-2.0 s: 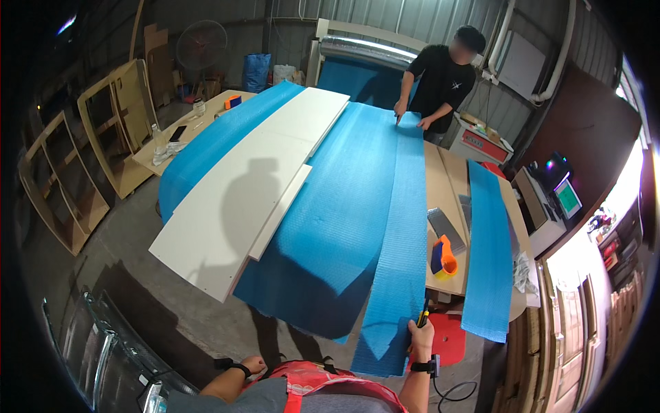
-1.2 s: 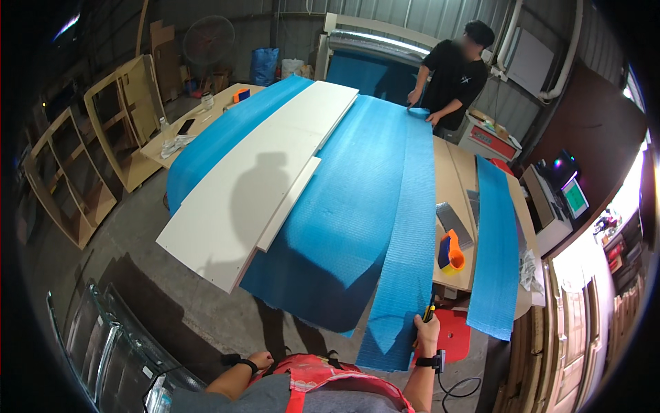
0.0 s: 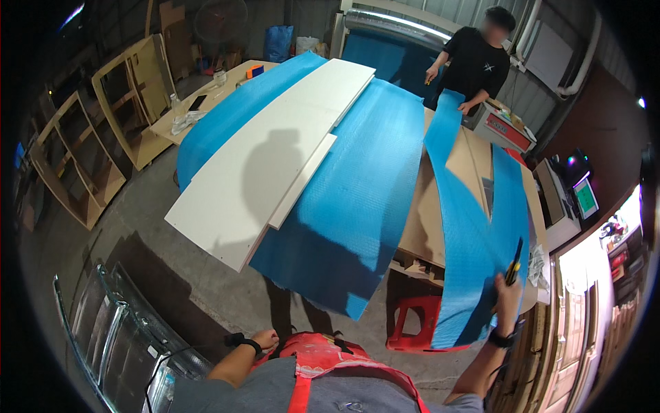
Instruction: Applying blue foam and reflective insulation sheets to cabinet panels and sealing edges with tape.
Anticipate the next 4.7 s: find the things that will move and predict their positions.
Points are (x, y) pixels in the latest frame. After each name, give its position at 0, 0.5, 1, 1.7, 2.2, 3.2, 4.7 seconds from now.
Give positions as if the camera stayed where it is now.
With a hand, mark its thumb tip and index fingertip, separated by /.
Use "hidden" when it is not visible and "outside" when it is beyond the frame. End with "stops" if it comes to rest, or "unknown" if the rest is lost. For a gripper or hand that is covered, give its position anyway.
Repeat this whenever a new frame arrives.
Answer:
long narrow blue foam strip: (466, 222) (519, 219) (532, 241) (264, 149) stops
yellow and black utility knife: (514, 268) (554, 273) (493, 346) (386, 277) (265, 305) (161, 184) (183, 123)
large blue foam sheet with silver foil backing: (335, 170) (335, 170) (335, 170) (335, 170) (335, 170) (335, 170) (278, 183)
stack of long white cabinet panels: (278, 142) (278, 142) (278, 142) (278, 142) (278, 142) (266, 150) (266, 161)
left hand: (278, 339)/(276, 338) (266, 350)/(264, 350) (289, 329)/(288, 328) (269, 362)/(265, 360) (275, 328)/(280, 318) (161, 190)/(163, 194) (135, 173)/(142, 168)
right hand: (498, 276)/(502, 281) (540, 272)/(544, 274) (485, 347)/(486, 343) (382, 285)/(375, 281) (261, 316)/(249, 311) (280, 249)/(281, 248) (318, 325)/(323, 324)

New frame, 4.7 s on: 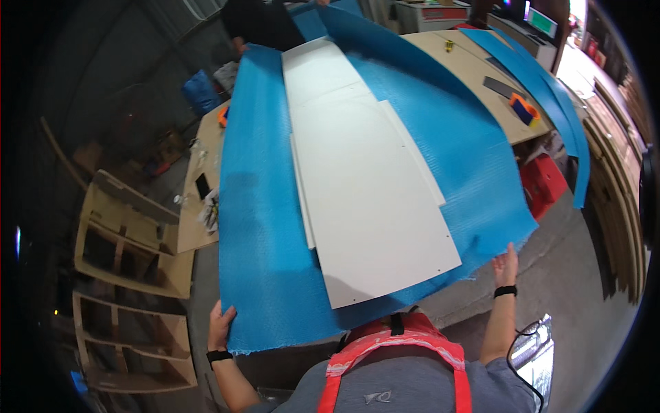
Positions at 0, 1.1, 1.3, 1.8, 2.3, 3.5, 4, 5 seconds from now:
large blue foam sheet with silver foil backing: (366, 181) (364, 152) (354, 155) (355, 158) (360, 162) (357, 176) (369, 177) (345, 150)
left hand: (234, 308)/(232, 297) (414, 279)/(418, 275) (412, 288)/(418, 282) (363, 289)/(376, 282) (338, 257)/(310, 255) (341, 265)/(302, 265) (330, 270)/(293, 276) (331, 226)/(292, 218)
right hand: (510, 244)/(503, 244) (420, 300)/(389, 275) (415, 303)/(384, 280) (405, 302)/(378, 283) (397, 305)/(374, 285) (432, 226)/(428, 223) (447, 230)/(430, 209) (385, 143)/(388, 118)

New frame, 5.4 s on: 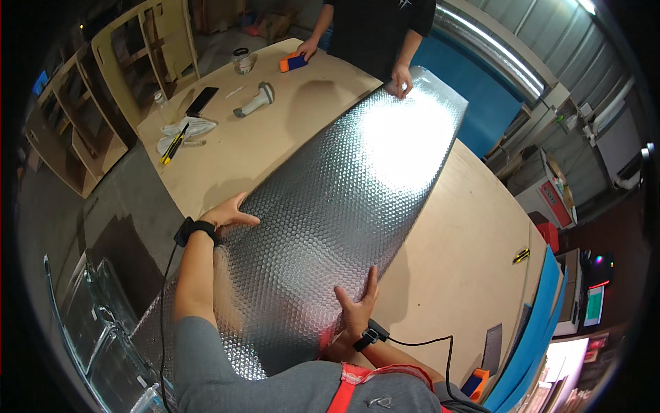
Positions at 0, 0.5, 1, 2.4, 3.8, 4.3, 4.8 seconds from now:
large blue foam sheet with silver foil backing: (328, 217) (335, 210) (347, 196) (273, 263) stops
orange and blue tape dispenser: (475, 384) (475, 384) (475, 384) (436, 291) (364, 276) (331, 261) (328, 259)
left hand: (258, 223)/(251, 192) (263, 220)/(247, 188) (248, 199)/(241, 184) (282, 211)/(270, 191) (280, 216)/(289, 206) (294, 216)/(300, 203) (302, 228)/(309, 225)
right hand: (336, 290)/(375, 268) (333, 285)/(346, 263) (353, 309)/(351, 295) (444, 301)/(434, 297) (359, 295)/(360, 292) (329, 291)/(337, 278) (327, 289)/(334, 275)

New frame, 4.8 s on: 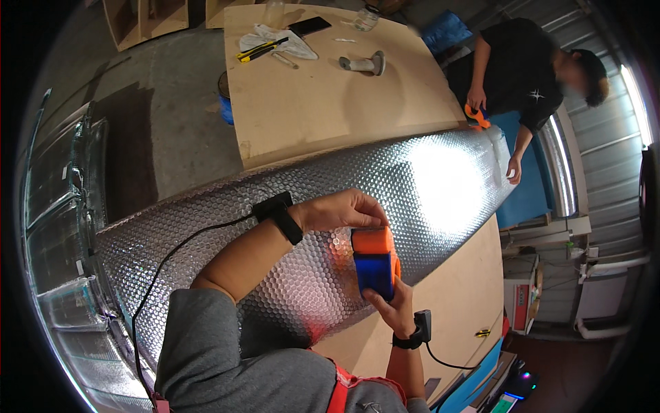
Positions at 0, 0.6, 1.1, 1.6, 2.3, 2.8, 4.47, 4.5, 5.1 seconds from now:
orange and blue tape dispenser: (375, 263) (355, 244) (355, 245) (366, 246) (405, 311) (419, 372) (458, 288) (461, 279) (450, 222)
left hand: (382, 227)/(385, 227) (312, 153)/(313, 140) (349, 189)/(344, 153) (359, 202)/(363, 170) (360, 215)/(363, 170) (325, 283)/(343, 254) (397, 150)/(394, 150) (399, 143)/(396, 143) (391, 146)/(395, 136)
right hand: (364, 292)/(374, 281) (356, 259)/(356, 258) (365, 240)/(363, 253) (382, 233)/(379, 248) (417, 305)/(409, 308) (415, 375)/(403, 368) (440, 299)/(435, 297) (444, 287)/(438, 287) (444, 215)/(441, 230)

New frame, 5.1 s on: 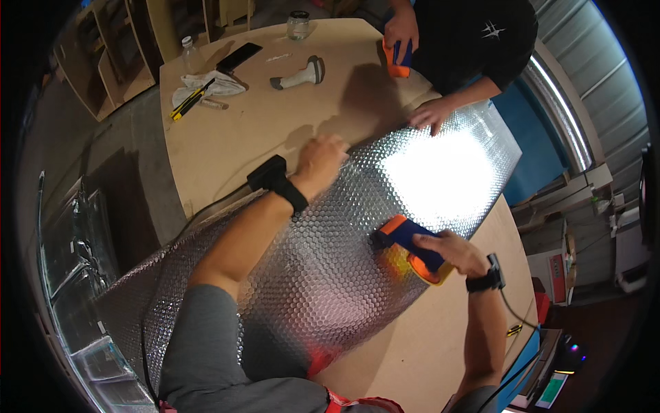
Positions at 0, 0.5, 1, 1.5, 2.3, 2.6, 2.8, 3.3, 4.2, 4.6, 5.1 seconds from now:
orange and blue tape dispenser: (415, 246) (413, 208) (457, 308) (361, 408) outside outside (177, 391) (164, 367) (162, 361) (257, 399) outside
left hand: (343, 160)/(347, 146) (392, 210)/(391, 182) (386, 209)/(388, 187) (346, 366)/(351, 347) outside (177, 359)/(177, 359) (123, 260)/(125, 263) (148, 271)/(151, 249) (162, 299)/(158, 273) (156, 307)/(140, 282) (189, 388)/(195, 369)
right hand: (414, 232)/(422, 246) (384, 204)/(400, 208) (465, 307)/(453, 314) outside/(359, 409) outside outside (176, 411)/(188, 394) (153, 367)/(180, 375) (152, 364)/(175, 366) (277, 412)/(270, 399) outside/(264, 409)

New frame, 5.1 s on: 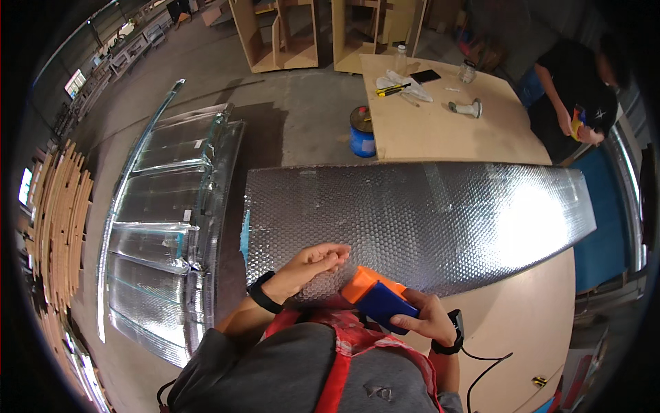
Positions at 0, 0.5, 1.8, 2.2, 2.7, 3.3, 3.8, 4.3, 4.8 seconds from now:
orange and blue tape dispenser: (378, 299) (358, 266) (397, 179) (401, 181) (468, 187) (529, 185) (514, 184) (541, 207) (468, 230)
left hand: (336, 257)/(347, 248) (331, 239)/(336, 241) (312, 205)/(309, 180) (331, 212)/(318, 181) unknown
right hand: (392, 320)/(394, 297) (374, 283)/(380, 268) (394, 182)/(411, 180) (395, 183)/(410, 183) (474, 198)/(473, 188) (529, 191)/(539, 180) (508, 160)/(514, 158) (533, 212)/(537, 212) (462, 244)/(473, 233)

